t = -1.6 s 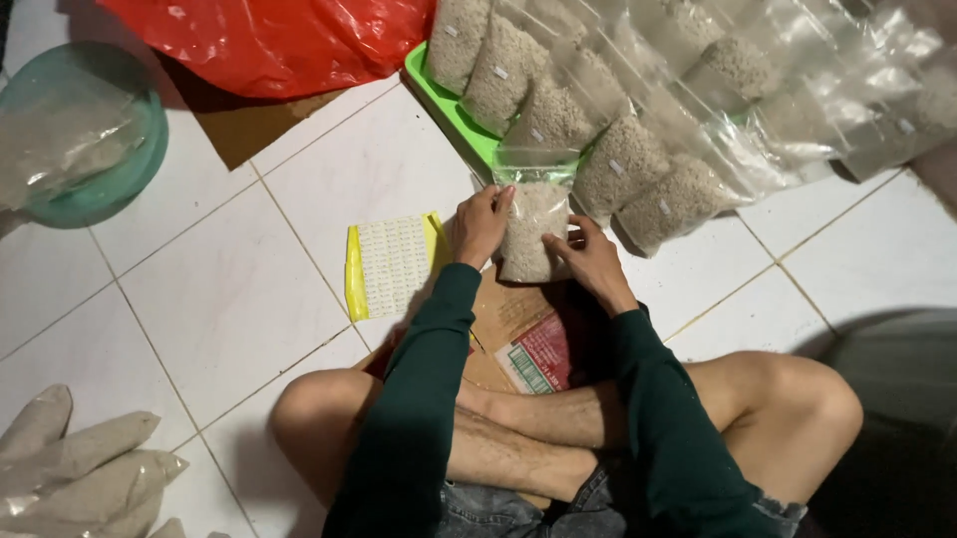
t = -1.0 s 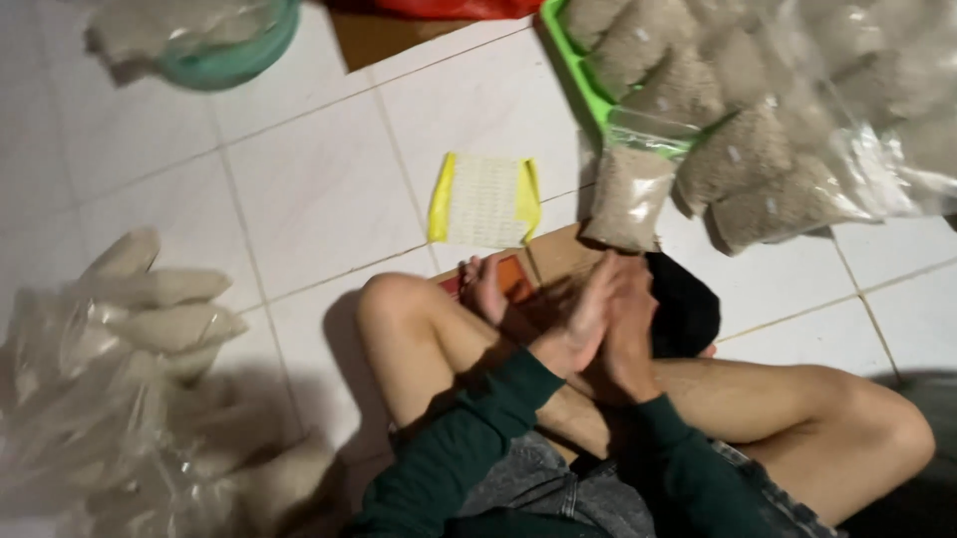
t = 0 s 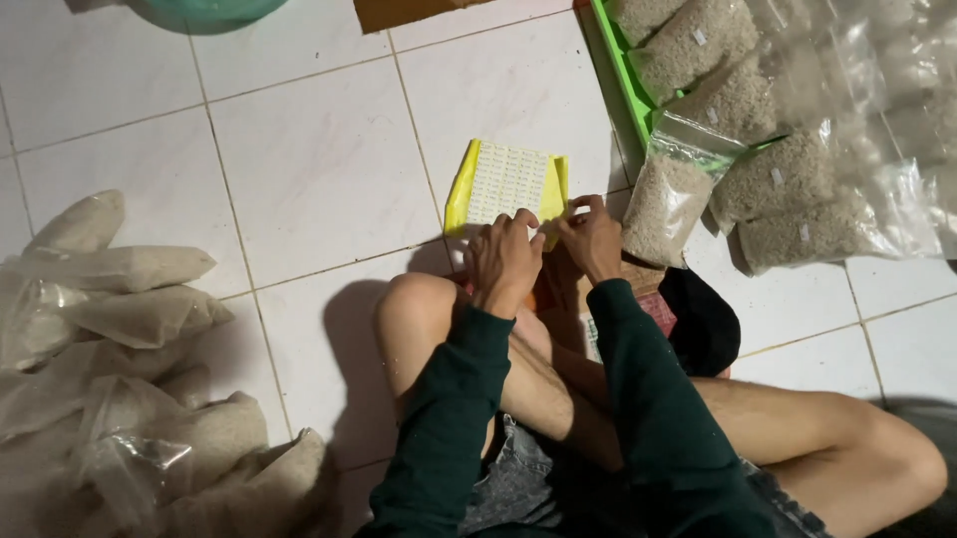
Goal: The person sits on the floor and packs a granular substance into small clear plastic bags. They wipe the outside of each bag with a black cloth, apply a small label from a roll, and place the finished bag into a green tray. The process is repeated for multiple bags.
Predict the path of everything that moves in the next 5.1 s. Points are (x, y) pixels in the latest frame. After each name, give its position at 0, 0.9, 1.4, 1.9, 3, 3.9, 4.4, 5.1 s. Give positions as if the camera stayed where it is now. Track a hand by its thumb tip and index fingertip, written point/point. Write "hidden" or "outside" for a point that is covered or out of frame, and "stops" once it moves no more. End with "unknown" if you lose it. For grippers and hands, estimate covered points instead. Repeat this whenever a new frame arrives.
yellow sheet of white labels: (508, 190) (567, 200) (576, 192) (574, 192) (560, 199) (478, 178) stops
small white label: hidden hidden hidden hidden hidden (573, 229) (628, 243) (648, 258)
left hand: (539, 238)/(532, 232) (565, 226)/(558, 206) (563, 222)/(555, 216) (566, 218)/(560, 214) (536, 203)/(536, 202) (533, 191)/(532, 186) (623, 244)/(624, 242) (613, 260)/(660, 256)
right hand: (555, 222)/(576, 207) (578, 215)/(578, 191) (576, 220)/(581, 205) (578, 218)/(584, 206) (572, 204)/(575, 190) (577, 225)/(578, 220) (630, 247)/(624, 242) (644, 254)/(639, 252)

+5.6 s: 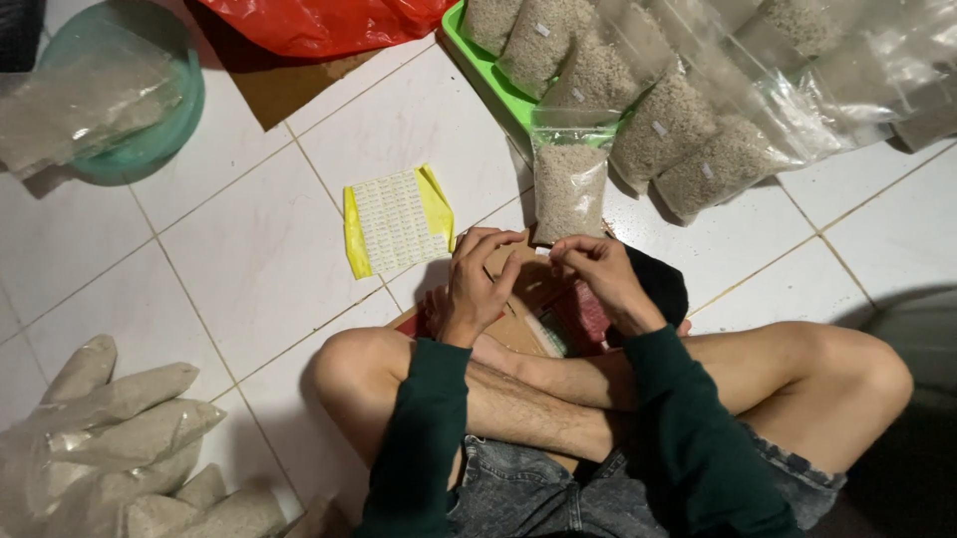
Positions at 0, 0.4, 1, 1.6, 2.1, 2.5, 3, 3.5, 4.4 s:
small white label: (543, 251) (583, 182) (571, 175) (571, 180) (572, 179) (569, 178) hidden hidden hidden
left hand: (511, 257)/(523, 239) (546, 189)/(517, 164) (566, 165)/(534, 156) (567, 182)/(534, 158) (569, 177)/(531, 156) (570, 176)/(532, 155) (567, 178)/(533, 155) (567, 179)/(532, 155) (573, 173)/(532, 151)
right hand: (557, 252)/(548, 248) (599, 181)/(590, 183) (582, 174)/(581, 175) (577, 180)/(578, 184) (578, 183)/(579, 183) (576, 177)/(612, 161) (580, 178)/(624, 147) stops

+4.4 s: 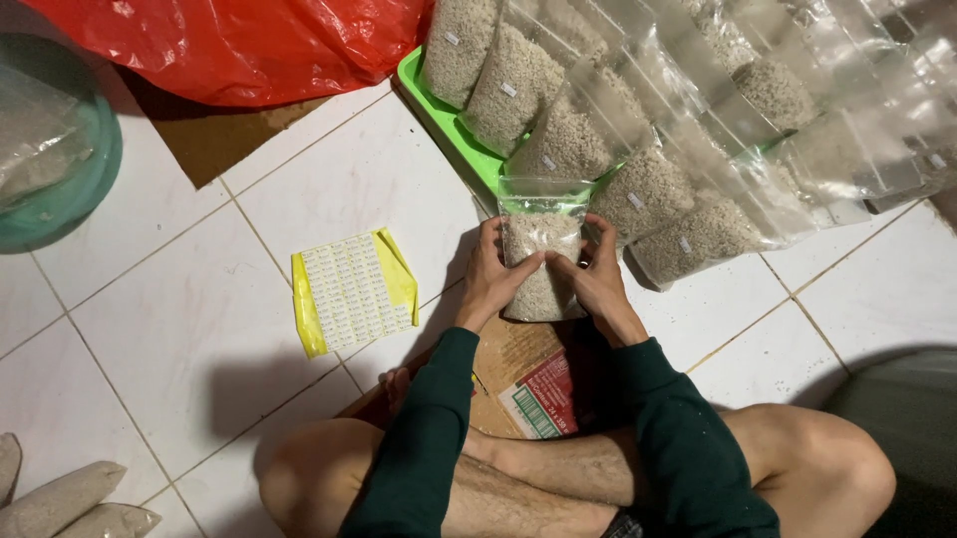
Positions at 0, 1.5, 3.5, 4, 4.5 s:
clear zip bag of granules: (541, 254) (952, 259) hidden hidden hidden
left hand: (546, 254)/(500, 220) (513, 385)/(508, 330) (467, 361)/(463, 342) (413, 387)/(436, 374) (336, 384)/(333, 346)
right hand: (552, 250)/(592, 215) (929, 278)/outside (413, 489)/(401, 442) (483, 346)/(476, 337) (432, 443)/(453, 437)

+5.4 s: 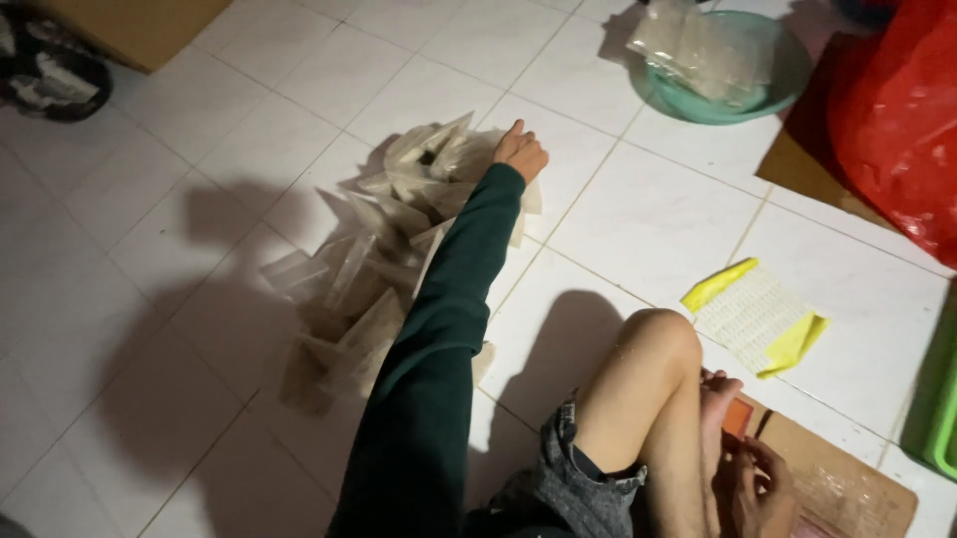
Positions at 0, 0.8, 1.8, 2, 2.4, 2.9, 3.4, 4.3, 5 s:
clear zip bag of granules: (523, 182) (828, 412) (900, 535) (872, 531) (861, 530) (882, 537) outside outside outside
left hand: (527, 155)/(527, 172) (818, 406)/(835, 375) (865, 506)/(866, 498) (861, 497)/(817, 476) (891, 502)/(864, 492) (908, 507)/(878, 497) (904, 512)/(873, 501) (925, 522)/(866, 502) (906, 514)/(869, 505)
right hand: (747, 450)/(747, 442) (830, 503)/(853, 488) outside outside outside outside outside outside outside

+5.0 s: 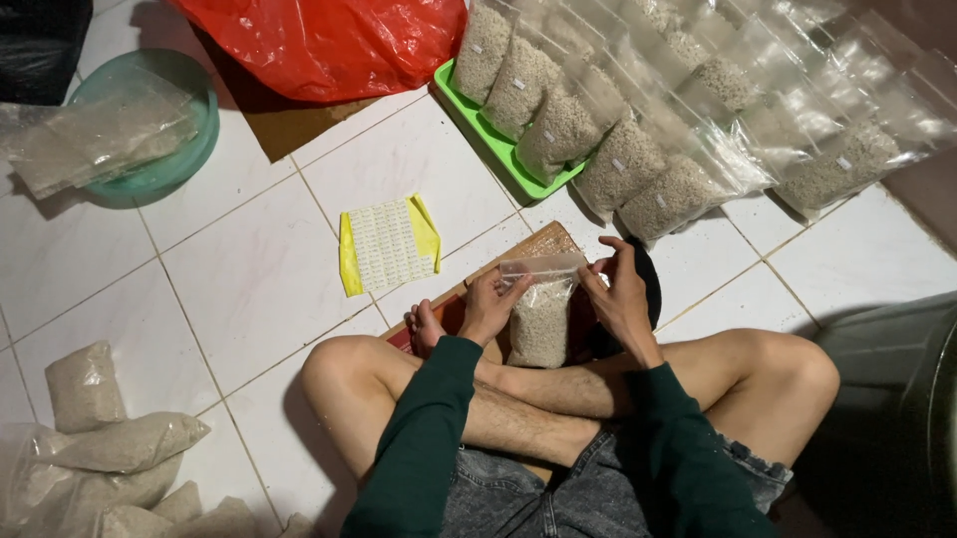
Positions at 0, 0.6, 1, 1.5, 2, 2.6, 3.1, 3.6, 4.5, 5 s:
clear zip bag of granules: (541, 311) (536, 313) (532, 308) (528, 305) (527, 305) (528, 303) (528, 303) (517, 287) (537, 289) (517, 290)
left hand: (536, 270)/(529, 282) (532, 278)/(528, 281) (520, 274)/(521, 279) (525, 275)/(522, 276) (524, 271)/(518, 276) (521, 275)/(516, 266) (521, 278)/(512, 264) (501, 267)/(479, 255) (538, 291)/(503, 266) (509, 262)/(505, 258)
right hand: (582, 271)/(604, 239) (575, 283)/(606, 239) (573, 284)/(610, 234) (571, 273)/(594, 237) (573, 277)/(599, 234) (568, 276)/(595, 226) (566, 276)/(595, 234) (554, 277)/(551, 261) (556, 272)/(567, 276) (568, 262)/(582, 232)

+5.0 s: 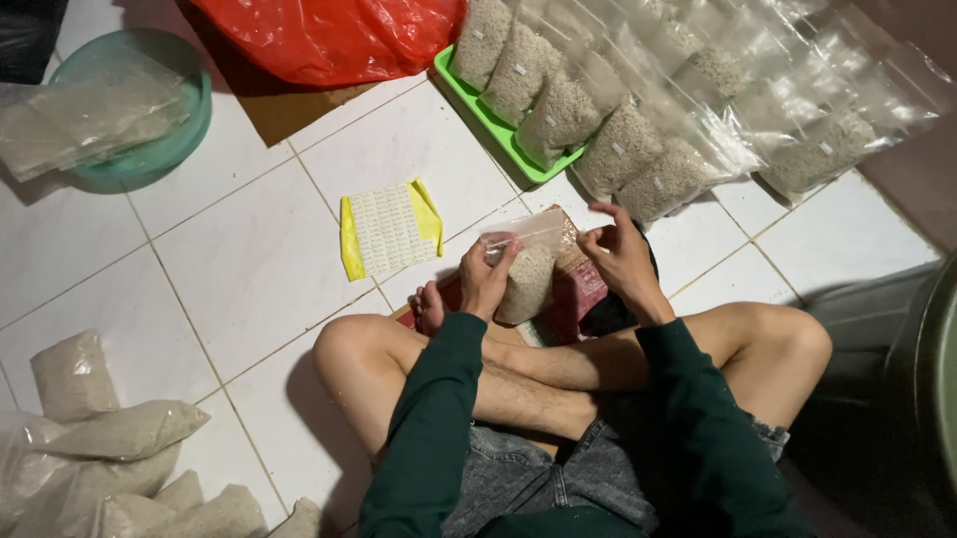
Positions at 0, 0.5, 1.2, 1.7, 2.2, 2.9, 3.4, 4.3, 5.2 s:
right hand: (577, 240)/(589, 211) (571, 234)/(600, 182) (568, 236)/(591, 186) (562, 241)/(587, 187) (573, 240)/(595, 189) (567, 243)/(602, 186) (563, 243)/(603, 181) (552, 243)/(582, 198) (567, 246)/(584, 208)

